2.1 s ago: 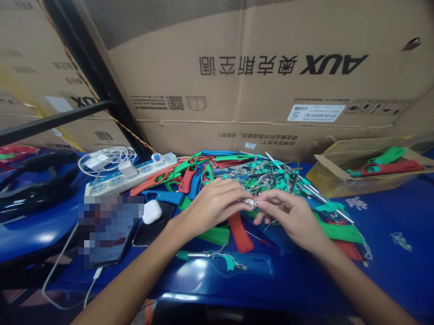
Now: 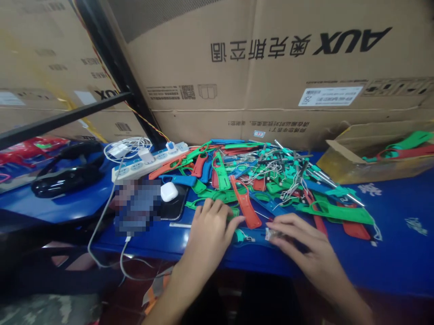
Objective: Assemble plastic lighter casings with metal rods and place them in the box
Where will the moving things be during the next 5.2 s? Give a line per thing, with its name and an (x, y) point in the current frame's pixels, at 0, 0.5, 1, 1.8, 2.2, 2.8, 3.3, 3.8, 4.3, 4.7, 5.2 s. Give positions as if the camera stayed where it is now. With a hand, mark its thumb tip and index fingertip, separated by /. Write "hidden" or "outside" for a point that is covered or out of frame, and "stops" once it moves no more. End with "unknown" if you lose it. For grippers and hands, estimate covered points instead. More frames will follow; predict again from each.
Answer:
small clear lighter fuel tank: (275, 236) (269, 234) (263, 236) (265, 235) (263, 238) stops
left hand: (243, 218)/(232, 221) (237, 220)/(236, 223) (242, 234)/(249, 231) (242, 234)/(249, 237) (243, 235)/(246, 238) (244, 236)/(247, 239) (244, 238)/(247, 240) stops
right hand: (274, 238)/(265, 227) (268, 239)/(259, 230) (259, 240)/(251, 233) (261, 239)/(255, 234) (259, 243)/(252, 239) (258, 243)/(251, 238) (257, 245)/(250, 239) (257, 245)/(249, 239) (258, 245)/(250, 241) (257, 244)/(249, 240) (256, 244)/(245, 237)

